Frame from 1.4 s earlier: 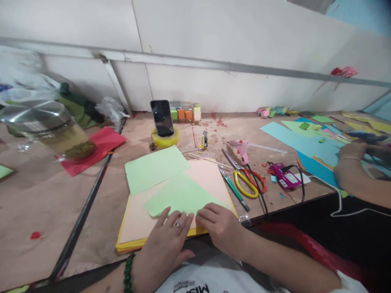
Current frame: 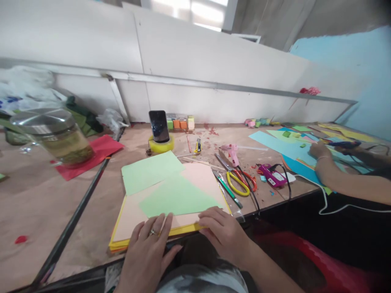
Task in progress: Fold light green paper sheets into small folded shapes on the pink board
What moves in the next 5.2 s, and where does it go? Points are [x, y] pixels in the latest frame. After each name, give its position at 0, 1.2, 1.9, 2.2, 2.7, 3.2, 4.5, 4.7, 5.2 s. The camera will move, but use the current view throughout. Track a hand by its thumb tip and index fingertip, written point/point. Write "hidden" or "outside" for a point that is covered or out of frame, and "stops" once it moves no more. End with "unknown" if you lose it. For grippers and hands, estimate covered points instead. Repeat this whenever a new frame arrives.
folded light green paper sheet: [177, 198] [174, 196] [176, 198] [174, 196] [177, 197] [177, 196] [178, 199] [180, 200] [189, 196]
left hand: [172, 233]/[172, 217] [176, 238]/[179, 213] [176, 235]/[176, 213] [181, 241]/[184, 212] [162, 239]/[168, 216] [182, 244]/[181, 214] [158, 203]/[151, 195] [158, 204]/[151, 203] [149, 201]/[156, 204]
right hand: [206, 226]/[199, 226] [194, 235]/[190, 212] [208, 194]/[207, 187] [191, 216]/[184, 215] [228, 210]/[216, 210] [193, 220]/[182, 216] [204, 215]/[204, 201] [203, 214]/[204, 201] [208, 200]/[215, 176]

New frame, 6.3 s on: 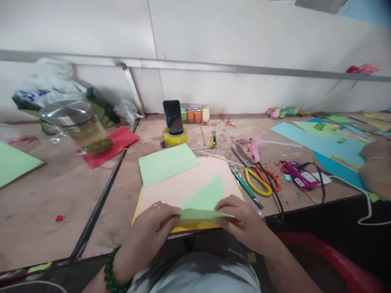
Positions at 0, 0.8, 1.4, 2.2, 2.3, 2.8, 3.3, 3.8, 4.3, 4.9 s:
folded light green paper sheet: [205, 204] [204, 199] [204, 195] [202, 196] [202, 195] [202, 195] [203, 195] [204, 203] [205, 198] [210, 192]
left hand: [170, 217]/[182, 218] [169, 209]/[173, 215] [174, 208]/[170, 219] [174, 201]/[173, 196] [174, 202]/[174, 193] [175, 202]/[175, 186] [174, 200]/[174, 187] [171, 221]/[185, 217] [179, 209]/[180, 220] [177, 196]/[176, 202]
right hand: [217, 217]/[217, 224] [223, 215]/[217, 193] [220, 207]/[219, 210] [220, 204]/[217, 191] [220, 204]/[216, 191] [219, 204]/[218, 190] [221, 201]/[219, 188] [237, 200]/[219, 194] [209, 189]/[206, 182] [224, 201]/[223, 189]

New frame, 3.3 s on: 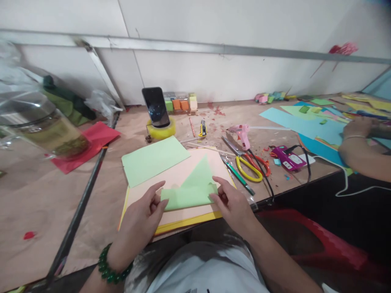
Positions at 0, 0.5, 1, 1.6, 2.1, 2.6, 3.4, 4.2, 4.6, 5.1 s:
folded light green paper sheet: [194, 189] [196, 198] [197, 192] [201, 185] stops
left hand: [164, 198]/[163, 184] [162, 221]/[177, 214] [169, 208]/[172, 218] [167, 194]/[166, 200] [172, 196]/[166, 206] [172, 194]/[168, 203] [174, 194]/[166, 207] [174, 194]/[169, 205] [174, 195]/[168, 203] [174, 196]/[167, 201]
right hand: [213, 193]/[211, 180] [229, 192]/[210, 187] [201, 183]/[197, 175] [216, 193]/[215, 181] [218, 191]/[216, 178] [219, 190]/[216, 177] [219, 188]/[218, 175] [220, 188]/[218, 177] stops

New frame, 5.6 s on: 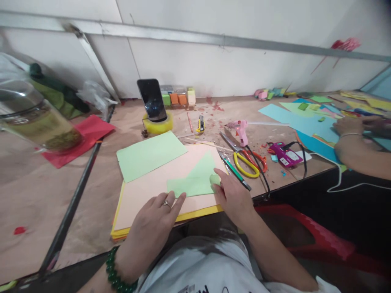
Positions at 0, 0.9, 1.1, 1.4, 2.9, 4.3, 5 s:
folded light green paper sheet: [195, 179] [196, 180] [196, 181] [196, 177] [206, 182] stops
green utility knife: [236, 173] [236, 173] [236, 173] [236, 173] [234, 170] [245, 205] [248, 204]
left hand: [162, 209]/[183, 195] [160, 219]/[179, 200] [160, 217]/[174, 200] [178, 209]/[189, 191] [198, 186]/[191, 188] [196, 187]/[194, 188] [203, 196]/[204, 182]
right hand: [216, 183]/[213, 171] [224, 196]/[217, 202] [225, 194]/[215, 201] [195, 202]/[192, 201] [240, 176]/[240, 175] [247, 207]/[243, 205] [250, 205]/[244, 204]

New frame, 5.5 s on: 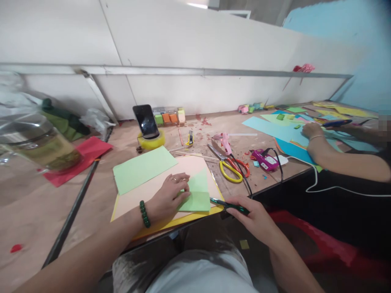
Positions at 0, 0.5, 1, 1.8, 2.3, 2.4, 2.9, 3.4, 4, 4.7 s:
green utility knife: [231, 206] [229, 215] [231, 216] [220, 218] [222, 215] [221, 216] [216, 217] [213, 217] [215, 215] [210, 218]
left hand: [187, 191]/[187, 197] [195, 200]/[200, 184] [195, 200]/[200, 185] [194, 200]/[199, 185] [187, 198]/[195, 184] [184, 200]/[194, 188] [182, 200]/[194, 189] [183, 200]/[194, 189] [181, 198]/[191, 186] [178, 200]/[190, 189]
right hand: [229, 207]/[224, 203] [229, 217]/[225, 215] [230, 221]/[227, 219] [225, 223]/[220, 220] [224, 218]/[220, 216] [223, 218]/[220, 216] [220, 219]/[217, 220] [216, 220]/[213, 222] [218, 218]/[216, 218] [213, 220]/[210, 221]

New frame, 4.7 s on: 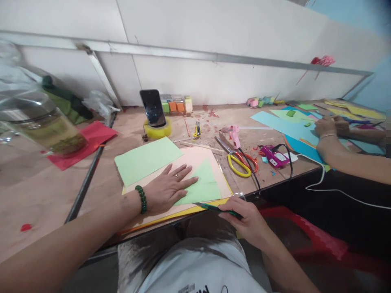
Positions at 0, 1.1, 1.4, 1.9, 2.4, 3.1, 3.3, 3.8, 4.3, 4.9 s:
folded light green paper sheet: [201, 186] [196, 187] [193, 190] [198, 188] [198, 189] [199, 187] [199, 187] [196, 194] [195, 186] [178, 175]
green utility knife: [219, 209] [224, 208] [220, 211] [213, 213] [207, 215] [217, 209] [237, 174] [229, 174] stops
light green paper strip: hidden hidden hidden hidden hidden hidden [196, 197] [184, 188] [108, 188] [93, 188]
flat light green paper sheet: [147, 160] [147, 160] [147, 160] [147, 160] [147, 160] [147, 160] [147, 160] [147, 160] [147, 160] [149, 152]
left hand: [186, 191]/[198, 180] [187, 199]/[182, 192] [185, 193]/[180, 196] [190, 192]/[200, 182] [191, 192]/[201, 181] [191, 191]/[198, 180] [193, 205]/[187, 187] [172, 193]/[173, 182] [102, 187]/[102, 172] [148, 165]/[156, 166]
right hand: [222, 212]/[219, 212] [225, 210]/[222, 210] [221, 212]/[217, 212] [215, 214]/[212, 214] [209, 218]/[207, 219] [220, 212]/[215, 209] [239, 180]/[234, 175] [213, 197]/[209, 184] [212, 195]/[203, 198] [189, 186]/[184, 191]

